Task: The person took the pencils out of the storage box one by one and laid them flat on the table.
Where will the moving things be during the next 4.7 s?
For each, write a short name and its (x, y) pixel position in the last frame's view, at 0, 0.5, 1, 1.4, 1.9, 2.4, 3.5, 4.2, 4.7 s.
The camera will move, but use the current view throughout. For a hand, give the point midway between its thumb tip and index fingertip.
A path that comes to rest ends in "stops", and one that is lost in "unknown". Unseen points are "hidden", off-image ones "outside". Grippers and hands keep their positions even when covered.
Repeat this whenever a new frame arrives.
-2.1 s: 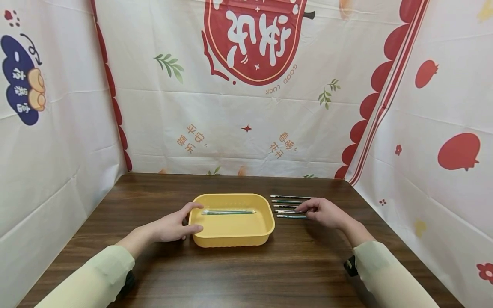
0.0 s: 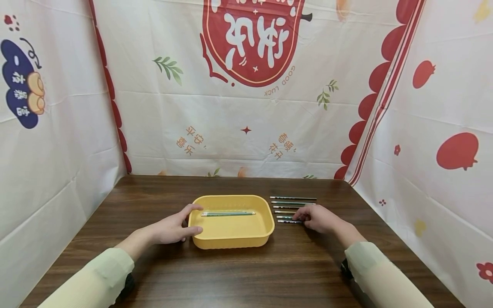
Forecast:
right hand: (307, 222) (304, 215) (292, 212) (285, 210) (276, 205) (260, 206) (238, 211) (237, 217) (237, 218)

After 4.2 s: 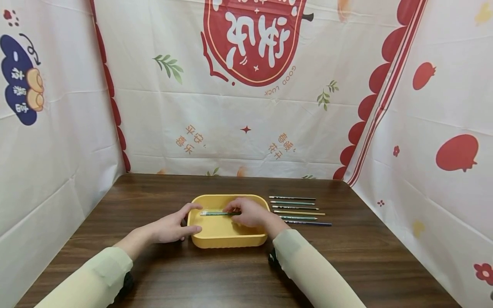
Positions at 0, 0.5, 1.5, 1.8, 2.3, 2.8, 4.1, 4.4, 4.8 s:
green pencil: (227, 214) (227, 215) (228, 219) (228, 221) (231, 218) (229, 215) (267, 207) (284, 207) (299, 211)
right hand: (236, 216) (237, 217) (236, 220) (236, 221) (236, 219) (232, 216) (271, 207) (288, 206) (307, 211)

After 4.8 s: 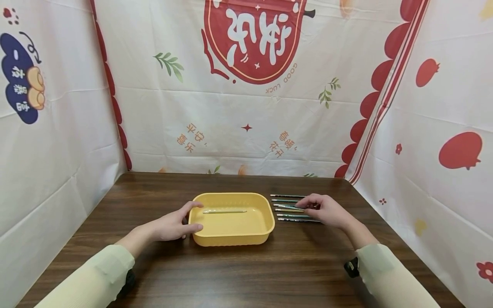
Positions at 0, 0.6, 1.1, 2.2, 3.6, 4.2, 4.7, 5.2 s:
green pencil: (300, 210) (308, 223) (307, 227) stops
right hand: (308, 210) (310, 223) (309, 227) (308, 227) (275, 209) (250, 206) (236, 207) (233, 210)

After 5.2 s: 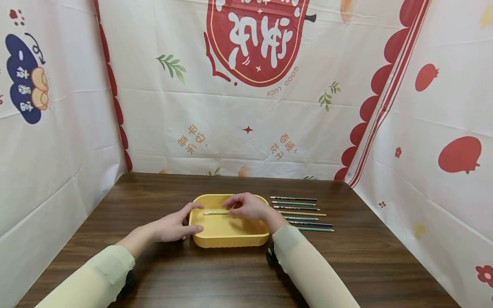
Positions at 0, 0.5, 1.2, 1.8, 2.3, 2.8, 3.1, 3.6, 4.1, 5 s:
yellow pencil: (228, 213) (229, 215) (231, 222) (232, 216) (234, 209) (252, 201) (269, 204) (290, 214) (302, 224) (308, 237)
right hand: (234, 212) (234, 219) (235, 221) (233, 218) (234, 210) (253, 203) (270, 204) (290, 213) (302, 224) (307, 237)

